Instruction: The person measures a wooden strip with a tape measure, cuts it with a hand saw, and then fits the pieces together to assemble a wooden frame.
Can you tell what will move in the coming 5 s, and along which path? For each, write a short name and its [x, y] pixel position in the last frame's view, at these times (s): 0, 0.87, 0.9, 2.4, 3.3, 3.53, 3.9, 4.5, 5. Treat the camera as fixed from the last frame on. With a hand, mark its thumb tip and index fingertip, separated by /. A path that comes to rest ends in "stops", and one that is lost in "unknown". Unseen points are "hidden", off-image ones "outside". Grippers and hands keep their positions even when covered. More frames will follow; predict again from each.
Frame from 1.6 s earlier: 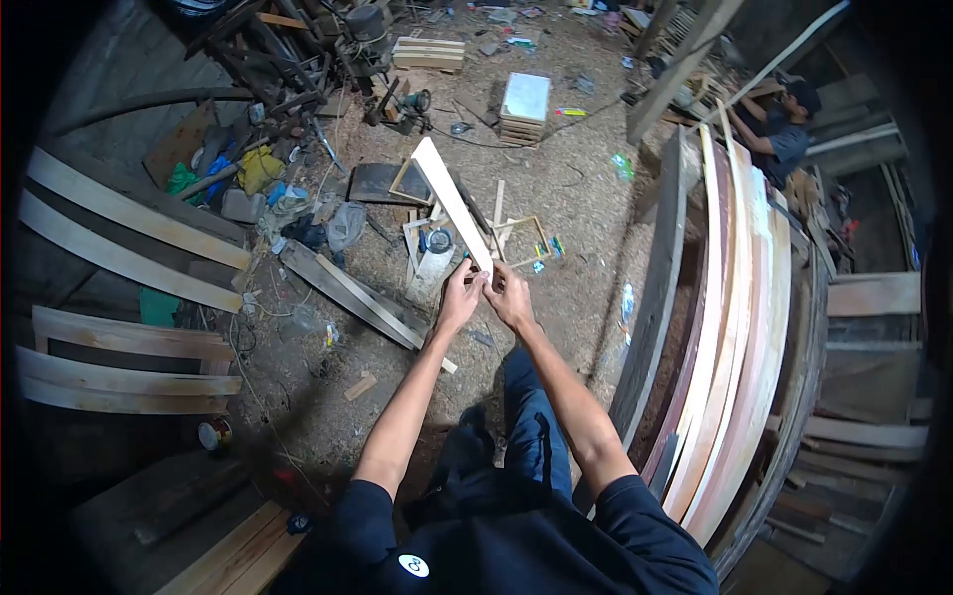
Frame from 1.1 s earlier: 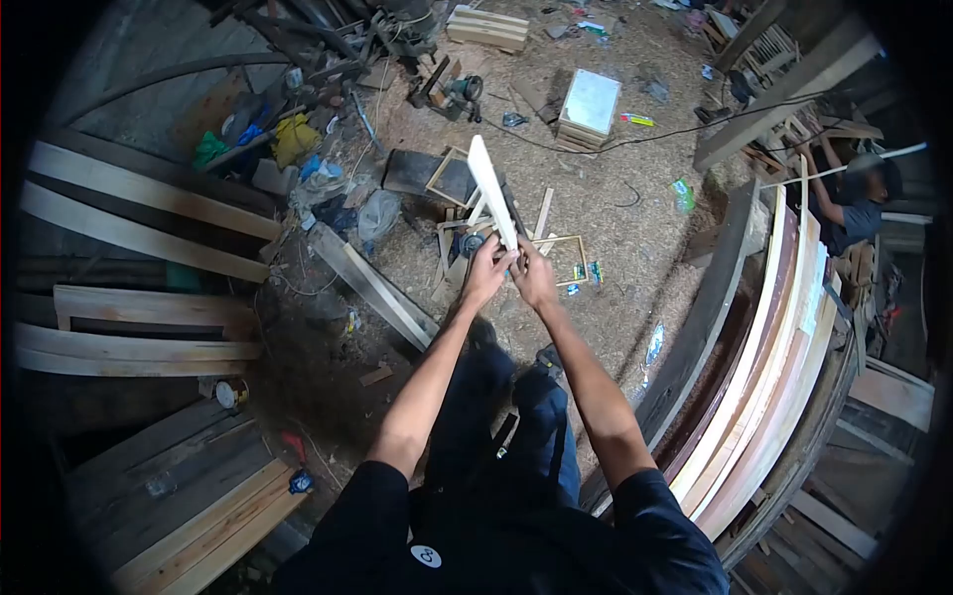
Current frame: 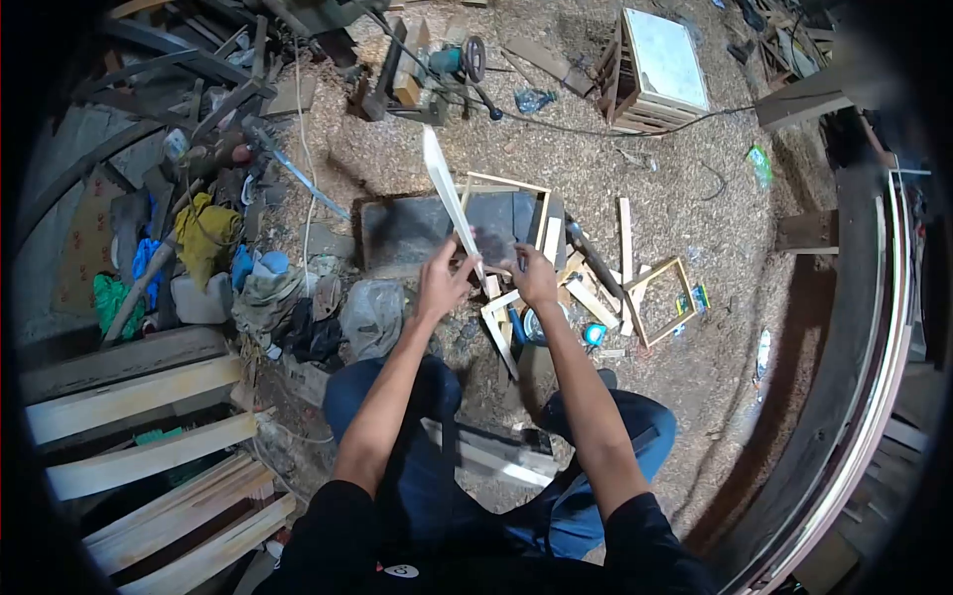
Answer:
long pale wooden strip: [454, 208] [459, 263] [459, 270] [450, 395] [470, 376] [471, 391] [473, 398] [507, 351] [562, 319]
rectangular wooden frame: [503, 223] [540, 203] [543, 206] [559, 282] [577, 273] [574, 283] [577, 288] [584, 261] [650, 257]
left hand: [476, 260]/[469, 233] [470, 292]/[462, 265] [470, 295]/[461, 268] [462, 377]/[442, 331] [478, 352]/[463, 313] [474, 367]/[462, 324] [488, 373]/[465, 307] [537, 263]/[533, 250] [613, 237]/[606, 229]
right hand: [500, 271]/[515, 246] [593, 248]/[599, 235] [600, 248]/[605, 235] [659, 300]/[677, 265] [666, 303]/[682, 270] [656, 319]/[669, 278] [675, 327]/[667, 289] [653, 279]/[638, 282] [698, 291]/[681, 281]

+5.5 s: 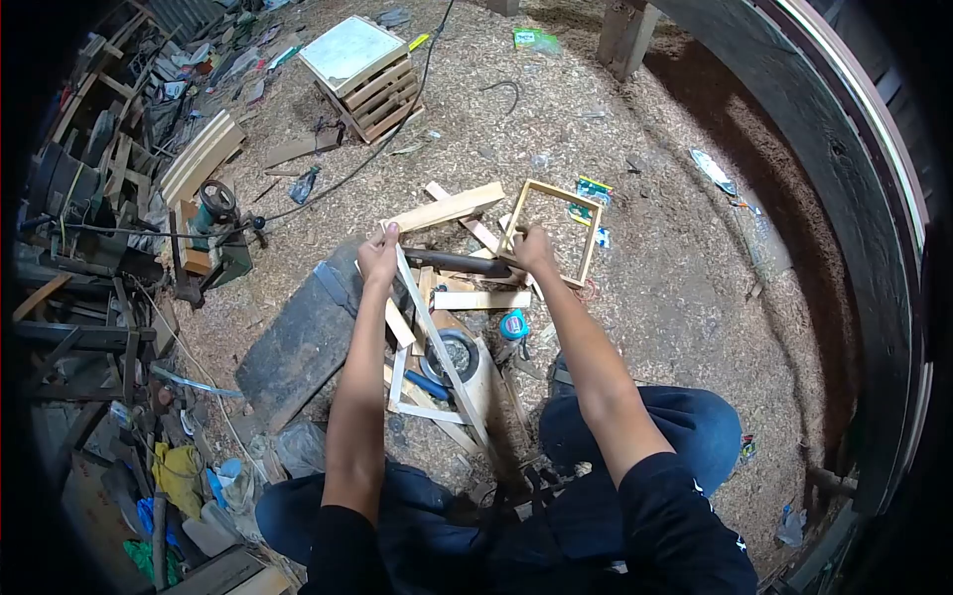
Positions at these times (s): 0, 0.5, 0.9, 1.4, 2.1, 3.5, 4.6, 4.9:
long pale wooden strip: [436, 342] [416, 344] [330, 361] [264, 453] [237, 513] [224, 460] [229, 405] [224, 400]
rectangular wooden frame: [442, 211] [421, 203] [332, 173] [219, 247] [165, 268] [375, 396] stops
rectangular wooden frame with yellowish side: [551, 232] [546, 230] [426, 236] [348, 316] [318, 309] [317, 351] [302, 309] [312, 335]
left hand: [395, 227]/[398, 234] [359, 233]/[365, 237] [239, 258]/[244, 247] [142, 369]/[142, 344] [132, 449]/[136, 419] [162, 409]/[159, 399] [209, 406]/[216, 385] [214, 407]/[220, 392]
right hand: [518, 235]/[520, 234] [504, 250]/[505, 248] [426, 191]/[434, 203] [289, 283]/[307, 293] [198, 287]/[219, 282] [207, 315]/[237, 309] [331, 208]/[333, 255] [337, 250]/[336, 293]

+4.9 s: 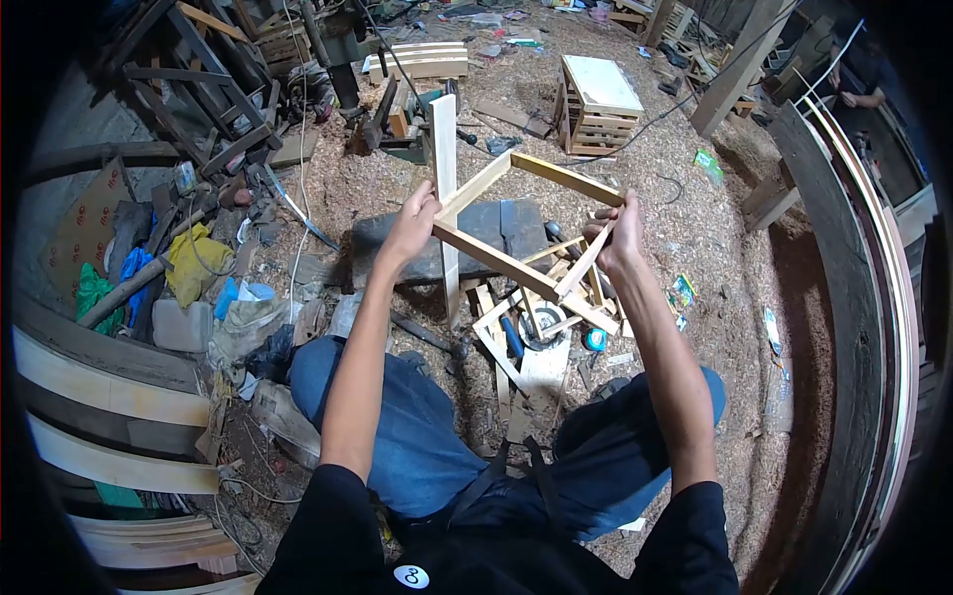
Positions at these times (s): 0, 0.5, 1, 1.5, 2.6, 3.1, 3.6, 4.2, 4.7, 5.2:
long pale wooden strip: [447, 205] [444, 208] [444, 208] [443, 203] [431, 207] [428, 215] [429, 205] [438, 201] stops
rectangular wooden frame with yellowish side: [530, 225] [537, 219] [530, 230] [532, 229] [520, 240] [528, 256] [519, 246] [521, 240] [521, 241] [515, 246]
left hand: [437, 201]/[444, 199] [439, 205]/[441, 186] [434, 208]/[428, 192] [437, 218]/[434, 194] [428, 218]/[423, 201] [432, 216]/[439, 207] [439, 213]/[434, 202] [447, 215]/[438, 205] [441, 210]/[441, 215] [453, 213]/[440, 214]
right hand: [632, 189]/[613, 207] [640, 201]/[619, 214] [632, 211]/[606, 232] [635, 210]/[612, 221] [610, 226]/[589, 241] [607, 245]/[596, 252] [597, 251]/[591, 253] [599, 254]/[594, 257] [598, 259]/[597, 255] [576, 264]/[578, 255]

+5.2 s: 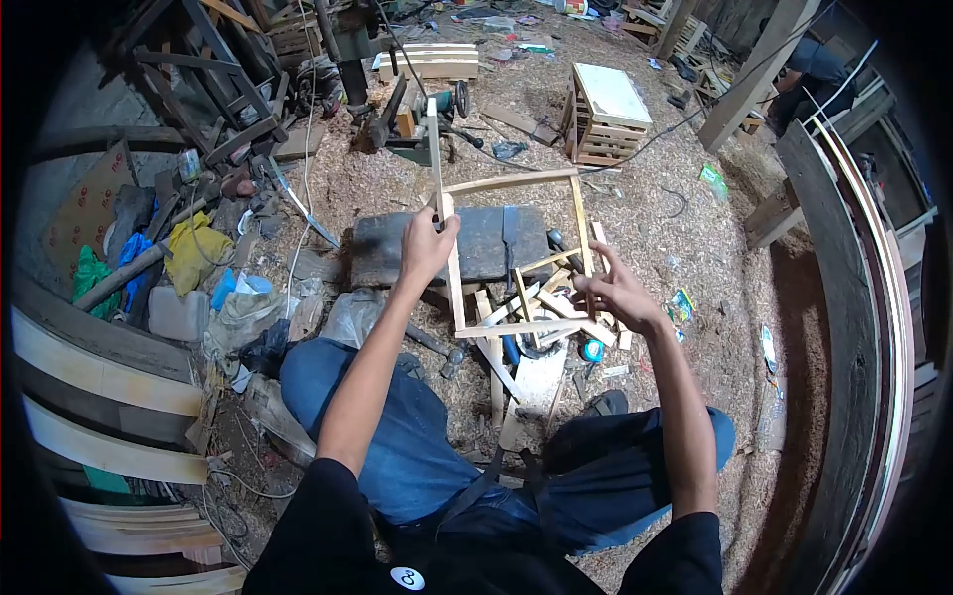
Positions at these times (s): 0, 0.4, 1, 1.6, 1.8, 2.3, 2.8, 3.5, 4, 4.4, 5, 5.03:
long pale wooden strip: [439, 201] [446, 211] [448, 212] [451, 213] [473, 222] [468, 225] [452, 211] [477, 212] [462, 210] [466, 219] stops
rectangular wooden frame with yellowish side: [518, 254] [533, 259] [523, 264] [521, 276] [523, 299] [522, 305] [535, 292] [535, 287] [530, 282] [541, 260] stops
left hand: [457, 218]/[443, 218] [467, 206]/[458, 206] [460, 213]/[456, 223] [463, 202]/[462, 232] [490, 216]/[484, 241] [484, 211]/[483, 238] [462, 206]/[474, 213] [460, 202]/[487, 208] [449, 198]/[473, 205] [492, 219]/[488, 213] [481, 211]/[487, 212] [477, 209]/[484, 212]
right hand: [579, 277]/[581, 267] [583, 252]/[582, 268] [575, 264]/[573, 278] [590, 239]/[582, 246] [613, 231]/[584, 250] [600, 248]/[579, 254] [624, 225]/[613, 250] [608, 219]/[604, 232] [605, 221]/[608, 242] [615, 221]/[618, 236] [605, 222]/[603, 225] [604, 223]/[602, 225]

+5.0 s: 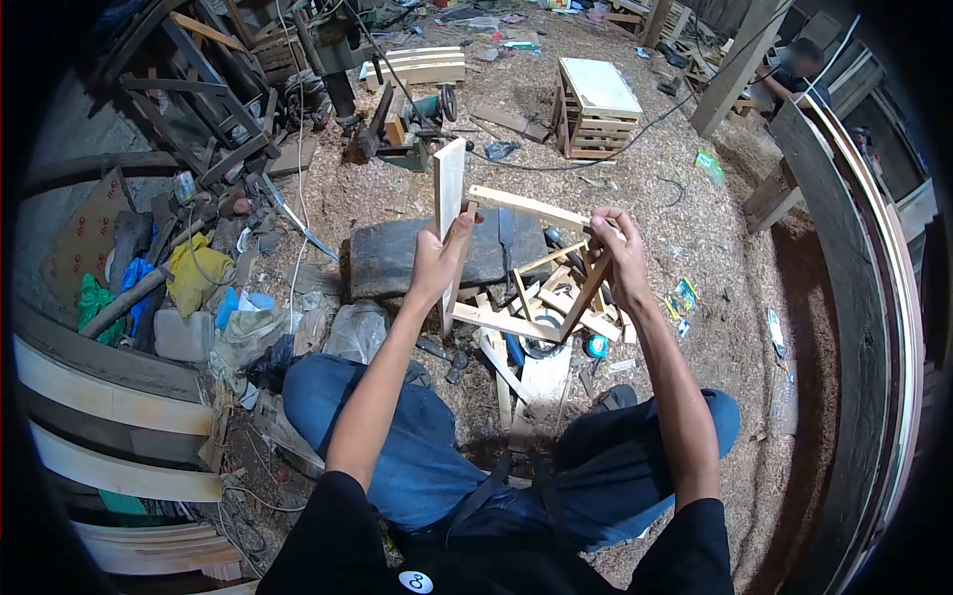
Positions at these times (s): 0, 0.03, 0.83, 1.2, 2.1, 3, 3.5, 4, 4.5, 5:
long pale wooden strip: [448, 235] [448, 233] [459, 311] [461, 322] stops
rectangular wooden frame with yellowish side: [529, 262] [528, 262] [503, 264] [474, 242] [465, 240] [479, 256] [479, 256] [484, 255] [479, 252] [466, 263]
flat steel blade with dark handle: [506, 237] [506, 237] [506, 237] [506, 237] [535, 193] [542, 295] [525, 221] [532, 205] [538, 203] [521, 232]
left hand: [468, 217]/[476, 217] [464, 215]/[473, 216] [457, 236]/[444, 239] [469, 204]/[466, 203] [479, 216]/[481, 207] [498, 231]/[498, 223] [500, 230]/[497, 223] [503, 233]/[500, 227] [496, 222]/[494, 218] [435, 219]/[446, 221]
right hand: [596, 219]/[595, 222] [595, 219]/[593, 221] [518, 261]/[516, 253] [476, 255]/[483, 253] [536, 220]/[548, 215] [553, 295]/[565, 291] [541, 249]/[553, 251] [545, 231]/[556, 237] [550, 227]/[560, 231] [533, 254]/[536, 248]

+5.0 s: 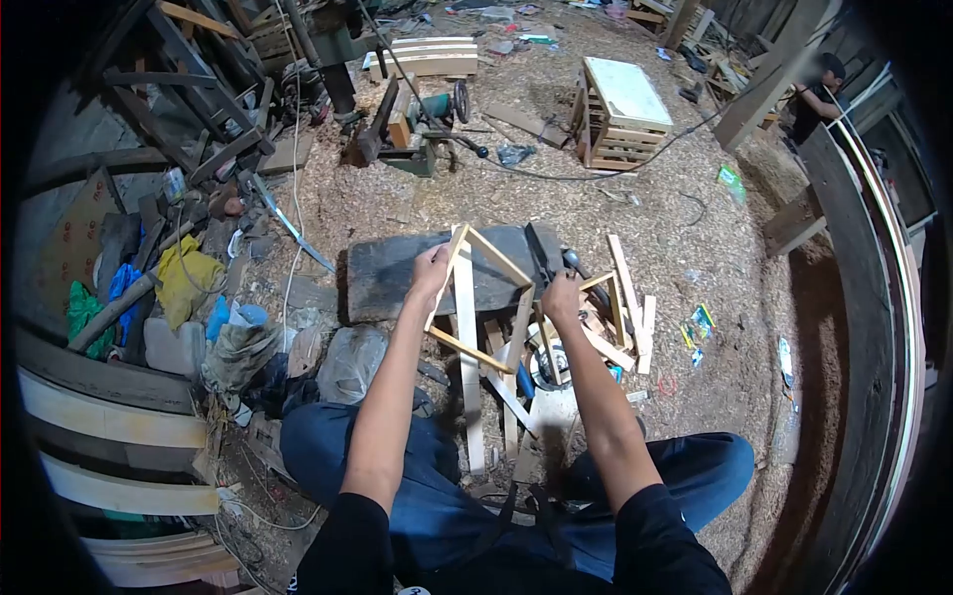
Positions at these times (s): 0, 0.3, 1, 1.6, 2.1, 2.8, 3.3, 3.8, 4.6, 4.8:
long pale wooden strip: [468, 342] [468, 342] [468, 342] [468, 342] [468, 342] [468, 340] [457, 316] [462, 345] [473, 304] [464, 305]
rectangular wooden frame with yellowish side: [479, 297] [498, 296] [532, 310] [562, 295] [541, 291] [559, 254] [572, 202] [599, 230] [618, 202] [611, 202]
left hand: [445, 246]/[457, 248] [440, 256]/[452, 254] [471, 274]/[480, 275] [493, 274]/[497, 258] [474, 275]/[484, 242] [472, 251]/[459, 246] [436, 186]/[434, 185] [466, 238]/[449, 198] [499, 222]/[445, 164] [488, 224]/[438, 156]
right hand: [553, 286]/[556, 277] [537, 297]/[558, 273] [584, 306]/[594, 296] [628, 300]/[606, 306] [603, 305]/[594, 306] [595, 291]/[598, 287] [649, 259]/[648, 246] [685, 286]/[695, 260] [706, 288]/[724, 251] [702, 286]/[719, 252]

